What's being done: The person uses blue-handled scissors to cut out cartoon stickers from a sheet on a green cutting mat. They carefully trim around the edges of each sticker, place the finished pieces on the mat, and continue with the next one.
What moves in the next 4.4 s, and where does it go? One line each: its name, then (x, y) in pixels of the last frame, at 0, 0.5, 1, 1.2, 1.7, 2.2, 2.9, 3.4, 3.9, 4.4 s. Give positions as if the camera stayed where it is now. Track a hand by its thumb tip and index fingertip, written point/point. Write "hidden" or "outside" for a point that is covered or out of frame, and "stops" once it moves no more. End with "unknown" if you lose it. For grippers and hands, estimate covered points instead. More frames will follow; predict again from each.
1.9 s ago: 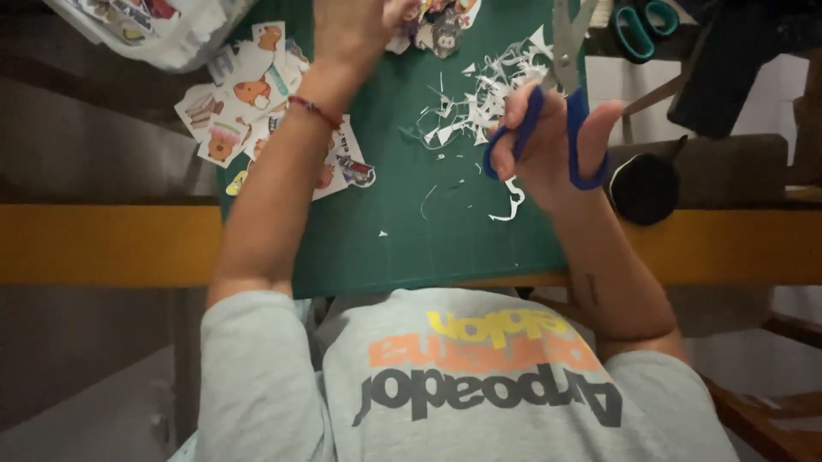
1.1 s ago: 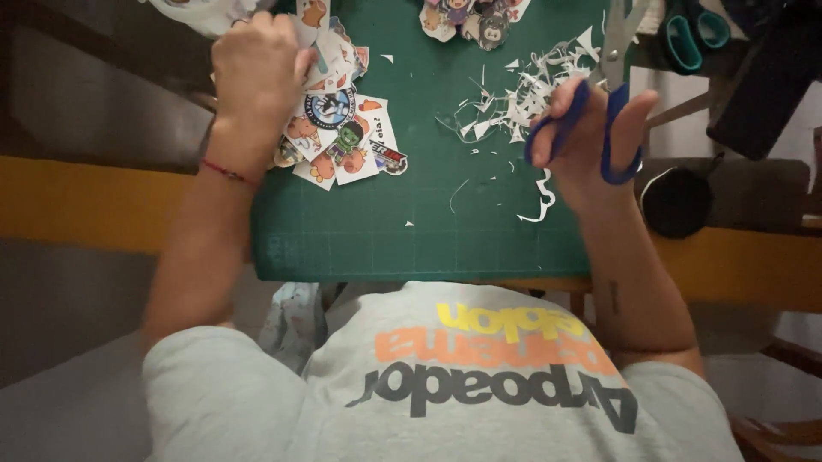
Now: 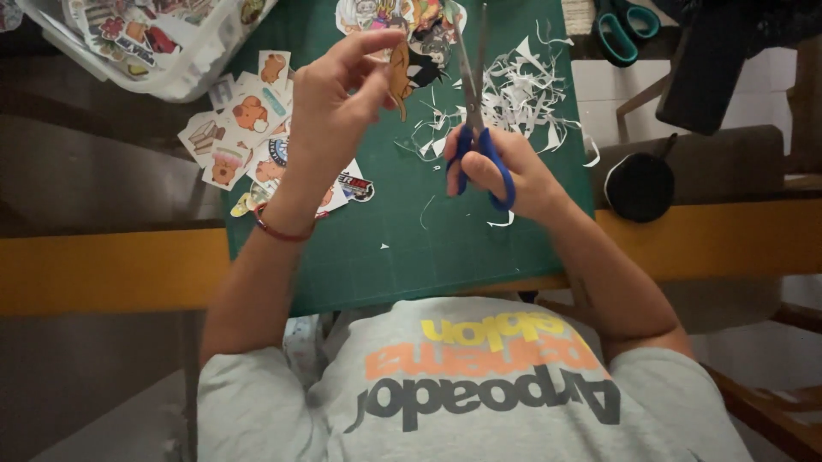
blue-handled scissors: (474, 126) (465, 124) (457, 129) (469, 121) (498, 101) (506, 102) (497, 109) (508, 105) (454, 135) (443, 142)
orange and black cartoon duck sticker: (408, 69) (404, 69) (410, 78) (419, 87) (443, 121) (453, 114) (451, 115) (434, 96) (407, 75) (409, 82)
left hand: (383, 71)/(404, 42) (381, 69)/(393, 35) (388, 78)/(396, 45) (404, 85)/(406, 53) (426, 107)/(444, 94) (446, 128)/(448, 131) (440, 119)/(434, 130) (423, 103)/(425, 116) (396, 82)/(395, 97) (399, 88)/(392, 99)
right hand: (464, 162)/(447, 163) (445, 162)/(442, 163) (434, 171)/(439, 161) (442, 161)/(444, 146) (467, 129)/(467, 130) (472, 126)/(474, 128) (464, 133)/(467, 129) (475, 130)/(474, 136) (433, 189)/(431, 152) (432, 203)/(433, 171)

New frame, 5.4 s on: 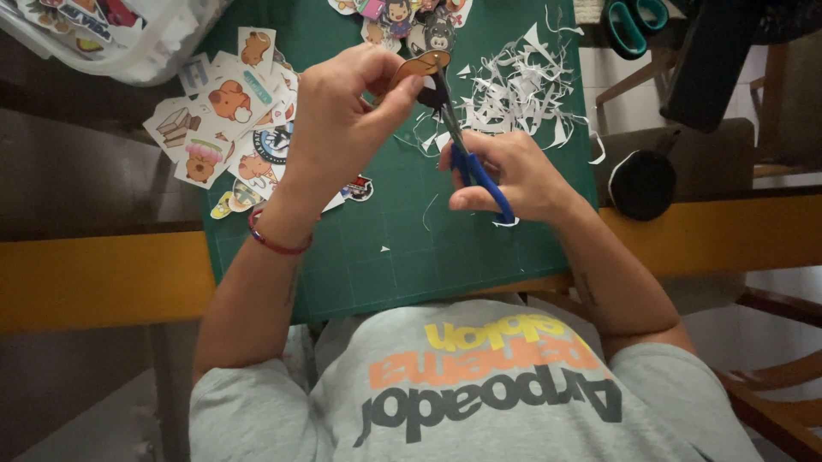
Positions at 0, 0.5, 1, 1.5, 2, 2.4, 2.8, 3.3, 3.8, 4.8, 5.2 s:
blue-handled scissors: (459, 144) (457, 144) (456, 143) (459, 142) (457, 144) (456, 142) (455, 142) (455, 142) (457, 143) (538, 115) (504, 128)
orange and black cartoon duck sticker: (428, 74) (427, 75) (425, 75) (429, 73) (429, 77) (430, 80) (430, 80) (431, 80) (431, 79) (442, 84) (453, 97)
left hand: (418, 79)/(406, 95) (417, 81)/(404, 97) (416, 80)/(405, 95) (436, 94)/(419, 116) (433, 96)/(405, 116) (435, 97)/(406, 118) (434, 96)/(404, 120) (434, 97)/(403, 119) (436, 98)/(400, 118) (446, 103)/(414, 124) (460, 117)/(433, 148)
right hand: (450, 205)/(448, 175) (448, 205)/(447, 175) (451, 203)/(449, 175) (454, 201)/(448, 173) (447, 207)/(442, 170) (446, 207)/(444, 171) (449, 206)/(442, 172) (447, 206)/(446, 173) (450, 208)/(447, 178) (482, 143)/(490, 114) (469, 142)/(474, 120)

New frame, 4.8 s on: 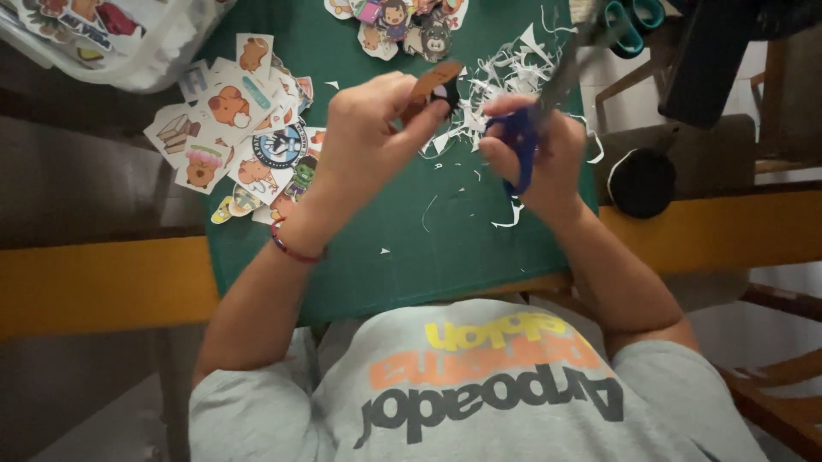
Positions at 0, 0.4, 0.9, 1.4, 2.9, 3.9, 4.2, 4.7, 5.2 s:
blue-handled scissors: (536, 115) (502, 128) (506, 130) (499, 139) (517, 102) (507, 112) (510, 110) (510, 110) (470, 138)
orange and black cartoon duck sticker: (439, 86) (450, 98) (455, 107) (454, 103) (472, 112) (462, 102) (465, 97) (458, 89) (439, 70)
left hand: (443, 105)/(412, 126) (458, 118)/(431, 149) (458, 124)/(433, 147) (458, 124)/(444, 147) (461, 118)/(446, 123) (462, 118)/(441, 145) (466, 113)/(456, 138) (468, 119)/(456, 132) (451, 103)/(440, 123)
right hand: (480, 144)/(488, 114) (467, 143)/(472, 121) (472, 143)/(476, 126) (465, 141)/(472, 134) (482, 132)/(478, 123) (475, 141)/(477, 134) (473, 137)/(479, 137) (469, 131)/(475, 132) (445, 183)/(445, 149)

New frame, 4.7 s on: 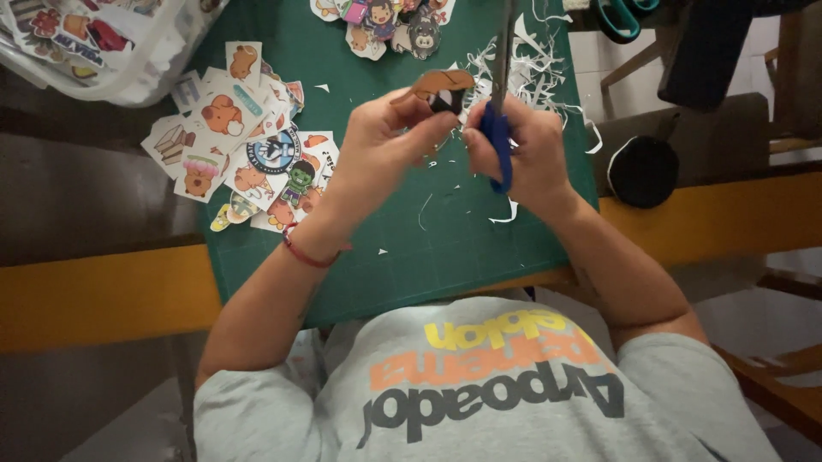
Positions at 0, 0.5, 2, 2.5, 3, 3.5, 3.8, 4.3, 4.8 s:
blue-handled scissors: (496, 108) (456, 139) (458, 138) (457, 138) (449, 140) (452, 143) (453, 144) (456, 141) (462, 138)
orange and black cartoon duck sticker: (441, 90) (420, 72) (428, 79) (422, 78) (419, 91) (430, 101) (434, 103) (439, 106) (450, 110)
left hand: (452, 120)/(442, 134) (434, 105)/(425, 126) (450, 107)/(439, 125) (441, 111)/(430, 127) (412, 82)/(410, 90) (423, 94)/(418, 107) (428, 98)/(428, 106) (431, 101)/(430, 112) (440, 109)/(445, 116)
right hand: (456, 131)/(462, 132) (433, 185)/(433, 150) (434, 193)/(435, 162) (434, 195)/(438, 166) (438, 195)/(447, 172) (444, 202)/(438, 178) (448, 202)/(434, 176) (451, 201)/(439, 182) (437, 205)/(445, 184)

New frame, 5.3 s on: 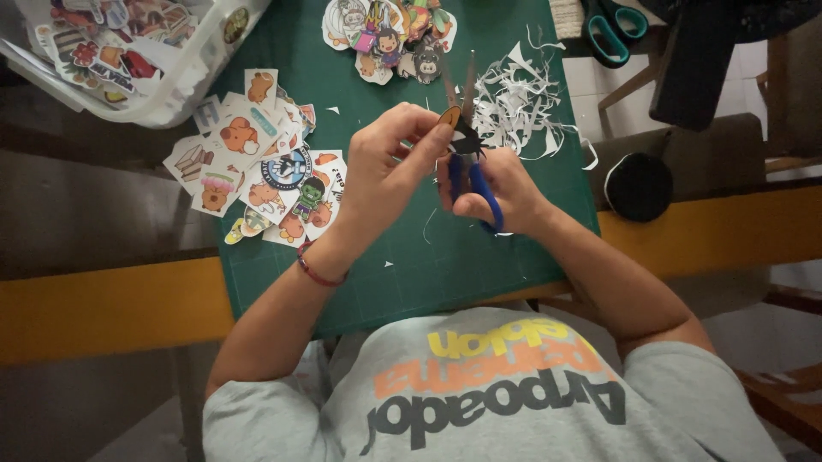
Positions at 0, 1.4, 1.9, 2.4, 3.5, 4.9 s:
blue-handled scissors: (466, 154) (503, 122) (493, 132) (489, 132) (456, 162) (460, 160)
orange and black cartoon duck sticker: (456, 128) (457, 130) (462, 132) (433, 108) (437, 115) (440, 115)
left hand: (446, 128)/(452, 137) (450, 139)/(454, 145) (452, 137)/(455, 145) (425, 113)/(428, 126) (425, 117)/(425, 130) (430, 119)/(434, 132)
right hand: (442, 215)/(454, 201) (469, 147)/(471, 145) (460, 156)/(467, 168) (466, 173)/(464, 157) (441, 221)/(436, 183) (438, 220)/(441, 186)

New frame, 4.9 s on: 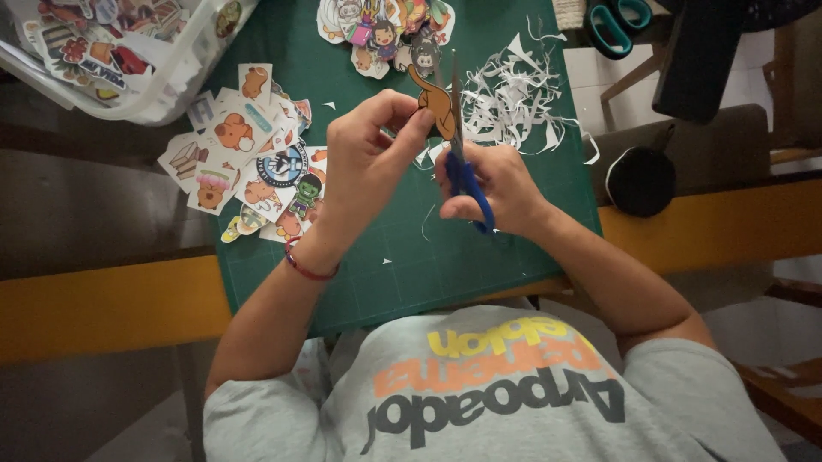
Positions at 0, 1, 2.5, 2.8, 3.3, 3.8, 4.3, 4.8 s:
blue-handled scissors: (459, 154) (457, 151) (450, 156) (451, 155) (450, 158) (453, 158) (457, 153) (542, 106)
orange and black cartoon duck sticker: (437, 108) (430, 110) (419, 125) (418, 125) (422, 133) (427, 137) (427, 126) (316, 63)
left hand: (427, 112)/(431, 125) (420, 113)/(424, 120) (409, 123)/(403, 138) (410, 115)/(408, 133) (418, 121)/(414, 138) (420, 124)/(422, 140) (420, 114)/(423, 127) (313, 53)/(322, 71)
right hand: (436, 215)/(439, 180) (434, 216)/(435, 178) (444, 218)/(447, 190) (444, 219)/(451, 191) (445, 221)/(444, 192) (440, 220)/(442, 191) (445, 220)/(433, 176) (520, 168)/(485, 129)

